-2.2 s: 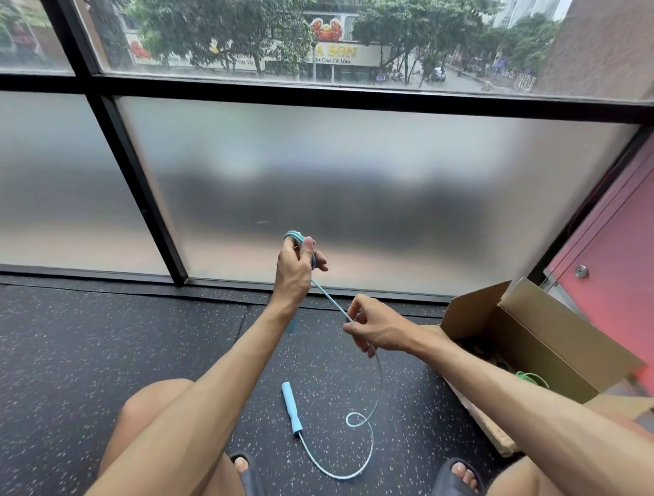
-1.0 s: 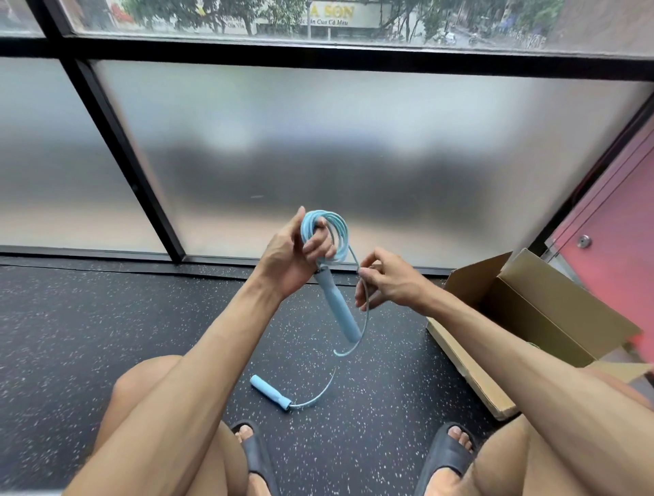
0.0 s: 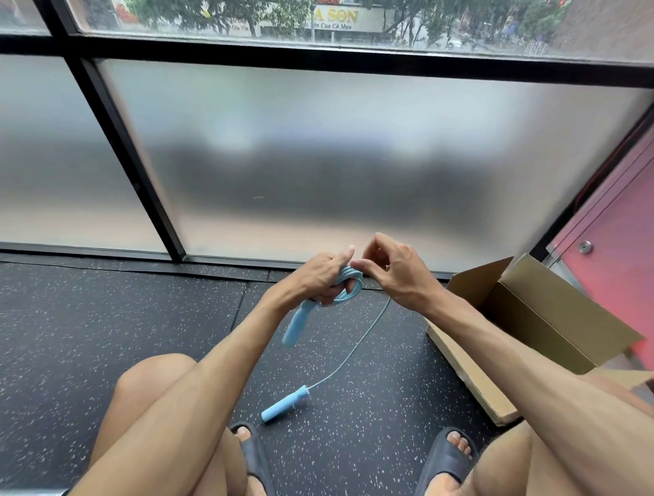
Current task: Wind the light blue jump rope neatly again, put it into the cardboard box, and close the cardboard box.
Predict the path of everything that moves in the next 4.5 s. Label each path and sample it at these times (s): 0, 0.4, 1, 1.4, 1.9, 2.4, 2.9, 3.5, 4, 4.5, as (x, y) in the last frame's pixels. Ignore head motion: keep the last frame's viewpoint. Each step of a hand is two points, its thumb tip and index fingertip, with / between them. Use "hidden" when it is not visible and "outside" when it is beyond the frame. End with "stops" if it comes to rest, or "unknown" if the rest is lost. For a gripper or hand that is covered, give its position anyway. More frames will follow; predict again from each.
light blue jump rope: (340, 288) (337, 262) (302, 242) (327, 267) (336, 273) (309, 245) (333, 259) (344, 288) (401, 304) (509, 313)
left hand: (356, 247)/(351, 288) (330, 221)/(341, 244) (297, 212)/(307, 226) (334, 242)/(331, 267) (341, 231)/(341, 261) (293, 208)/(310, 217) (341, 252)/(332, 272) (357, 246)/(350, 281) (405, 264)/(405, 286) (492, 266)/(500, 296)
right hand: (353, 260)/(367, 264) (364, 256)/(367, 266) (350, 301)/(359, 301) (360, 268)/(365, 275) (365, 255)/(368, 265) (354, 293)/(359, 295) (354, 280)/(358, 290) (368, 255)/(376, 260) (405, 283)/(403, 290) (515, 290)/(515, 301)

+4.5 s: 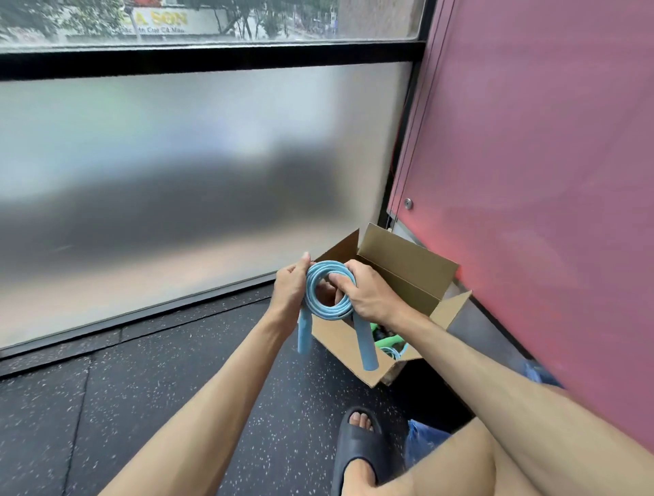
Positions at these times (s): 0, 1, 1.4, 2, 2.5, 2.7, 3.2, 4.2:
light blue jump rope: (330, 297) (368, 289) (342, 304) (339, 307) (332, 303) stops
cardboard box: (386, 305) (386, 305) (386, 305) (386, 305) (386, 305) (386, 305) (278, 340) (191, 396)
left hand: (310, 254)/(328, 280) (355, 289)/(361, 294) unknown
right hand: (331, 272)/(335, 282) (370, 278)/(377, 285) (346, 296)/(350, 294) (347, 300)/(352, 294) (347, 337)/(353, 340) (342, 348)/(343, 341) (283, 401)/(282, 386) (282, 343)/(291, 312)

